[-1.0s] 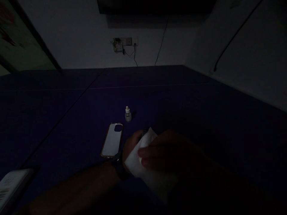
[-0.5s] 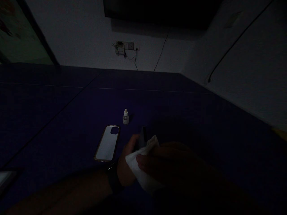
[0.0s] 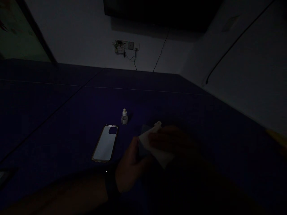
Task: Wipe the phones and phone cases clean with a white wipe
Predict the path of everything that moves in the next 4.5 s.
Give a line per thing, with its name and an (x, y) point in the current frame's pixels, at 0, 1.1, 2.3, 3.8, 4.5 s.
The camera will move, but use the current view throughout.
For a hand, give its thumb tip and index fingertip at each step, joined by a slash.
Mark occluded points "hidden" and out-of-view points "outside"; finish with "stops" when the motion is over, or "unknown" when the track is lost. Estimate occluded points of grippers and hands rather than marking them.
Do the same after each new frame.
blue-grey smartphone: (144, 146) (140, 150) stops
white wipe: (156, 144) (150, 131) (151, 136) (146, 136) (142, 138)
left hand: (154, 155)/(150, 141) (131, 131)/(145, 129) (131, 132)/(144, 129) stops
right hand: (160, 156)/(146, 145) (157, 138)/(144, 129) (155, 142)/(144, 137) (153, 142)/(141, 136) (149, 149)/(138, 138)

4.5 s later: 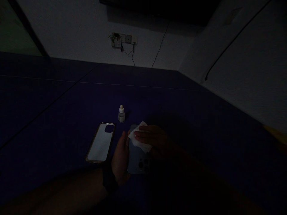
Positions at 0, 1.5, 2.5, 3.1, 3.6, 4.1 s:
white wipe: (140, 137) (140, 130) (144, 134) (138, 140) (138, 147) (142, 139)
left hand: (129, 130)/(141, 126) (129, 131)/(141, 127) (127, 129)/(143, 127) (124, 128)/(142, 127) (126, 130)/(138, 133) (126, 129)/(140, 129)
right hand: (148, 149)/(136, 137) (148, 141)/(137, 130) (151, 143)/(138, 138) (147, 151)/(134, 141) (147, 156)/(133, 151) (147, 149)/(134, 143)

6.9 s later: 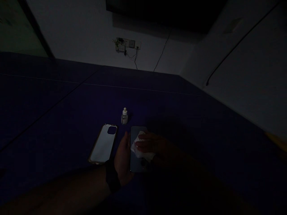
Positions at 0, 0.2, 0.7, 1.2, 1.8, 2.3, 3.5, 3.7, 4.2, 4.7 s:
white wipe: (142, 146) (149, 137) (143, 141) (146, 147) (146, 138) (145, 156) (146, 159) (144, 150) (140, 156) (144, 157)
right hand: (150, 159)/(138, 149) (152, 149)/(142, 140) (151, 153)/(139, 142) (153, 158)/(142, 150) (153, 147)/(141, 138) (152, 166)/(140, 155) (153, 171)/(141, 161) (151, 164)/(139, 150) (147, 168)/(134, 157) (148, 169)/(135, 160)

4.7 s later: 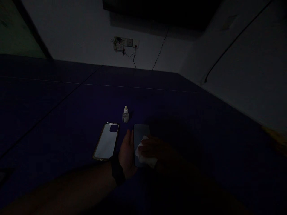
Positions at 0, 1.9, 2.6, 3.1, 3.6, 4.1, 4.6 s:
white wipe: (146, 152) (144, 164) (147, 160) (155, 155) (153, 153) (142, 165) (146, 164)
left hand: (132, 130)/(145, 129) (132, 127)/(147, 130) (132, 127)/(149, 130) (133, 128)/(150, 130) (131, 128)/(148, 130) (131, 127)/(152, 133) (131, 128)/(150, 130)
right hand: (150, 163)/(138, 155) (148, 174)/(137, 173) (157, 178)/(143, 164) (162, 171)/(148, 156) (159, 172)/(147, 156) (148, 176)/(138, 168) (153, 181)/(140, 168)

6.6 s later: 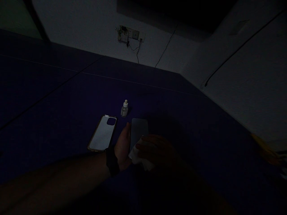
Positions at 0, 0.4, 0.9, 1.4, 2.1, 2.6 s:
blue-grey smartphone: (139, 138) (138, 139) (138, 139) (139, 140) (144, 173) (157, 132)
white wipe: (141, 155) (142, 143) (151, 149) (164, 134) (171, 136) (171, 136)
left hand: (131, 123)/(148, 127) (131, 123)/(146, 125) (130, 123)/(143, 123) (131, 122)/(146, 126) (148, 125)/(166, 147) (116, 134)/(104, 118)
right hand: (144, 172)/(137, 155) (146, 156)/(139, 143) (153, 162)/(145, 147) (164, 137)/(161, 129) (148, 173)/(140, 150) (160, 129)/(150, 128)

